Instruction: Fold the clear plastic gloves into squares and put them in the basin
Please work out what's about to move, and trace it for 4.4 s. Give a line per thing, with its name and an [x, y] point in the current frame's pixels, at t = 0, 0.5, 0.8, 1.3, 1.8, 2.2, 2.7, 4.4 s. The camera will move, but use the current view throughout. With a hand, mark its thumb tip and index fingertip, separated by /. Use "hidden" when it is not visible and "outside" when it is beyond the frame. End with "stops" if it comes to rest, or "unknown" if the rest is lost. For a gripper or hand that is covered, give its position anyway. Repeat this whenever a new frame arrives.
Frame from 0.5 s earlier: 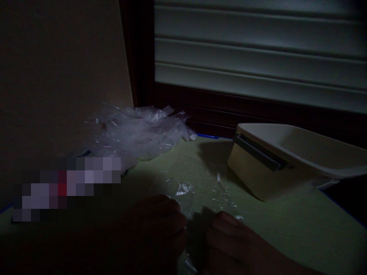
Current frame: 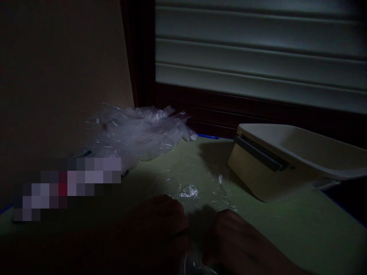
clear plastic glove: [196, 214] [196, 207] [195, 203] [195, 204] [195, 203] [196, 203] [196, 203] [200, 215]
right hand: [214, 258]/[210, 269] [209, 237]/[207, 248] [214, 228]/[208, 228] [209, 233]/[203, 238] [205, 238]/[194, 235] [204, 237]/[193, 232] [223, 231]/[206, 220] [233, 244]/[223, 255]

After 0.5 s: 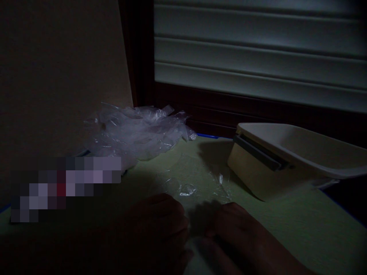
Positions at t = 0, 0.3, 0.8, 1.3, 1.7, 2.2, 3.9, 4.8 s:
clear plastic glove: [195, 206] [194, 203] [194, 203] [194, 202] [195, 202] [196, 202] [200, 214] [198, 209]
left hand: [196, 248]/[188, 236] [201, 256]/[186, 246] unknown
right hand: [209, 236]/[206, 248] [214, 227]/[207, 227] [208, 232]/[203, 237] [204, 237]/[194, 235] [203, 237]/[192, 231] [222, 231]/[205, 220] [233, 243]/[222, 255] [233, 238]/[226, 243]

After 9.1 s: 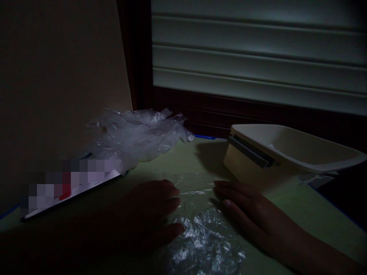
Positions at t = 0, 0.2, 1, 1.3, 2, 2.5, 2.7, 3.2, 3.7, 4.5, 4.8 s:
clear plastic glove: [200, 225] [200, 226] [202, 226] [200, 227] [199, 223] [203, 224] [203, 224] [200, 225] [201, 230] [201, 231] [194, 233]
left hand: [184, 225]/[175, 217] [183, 226]/[177, 213] [180, 208]/[176, 206] [177, 207]/[176, 205] unknown
right hand: [224, 202]/[211, 192] [223, 191]/[213, 182] [222, 187]/[216, 190] [218, 186]/[211, 186] [227, 186]/[224, 193] [232, 184]/[230, 189] [231, 183]/[229, 187] [224, 190]/[220, 181] [225, 193]/[220, 197] [231, 199]/[216, 194] [209, 212]/[190, 195]

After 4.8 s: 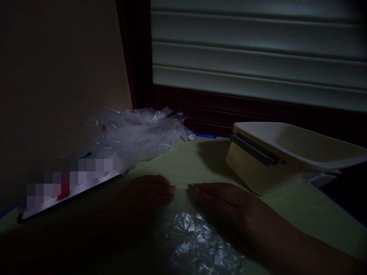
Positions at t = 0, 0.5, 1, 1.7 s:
left hand: [166, 197]/[176, 203] [164, 200]/[175, 201] [162, 199]/[174, 204] [172, 196]/[173, 194]
right hand: [211, 212]/[191, 195] [216, 207]/[198, 198] [235, 198]/[219, 192] [232, 192]/[223, 192]

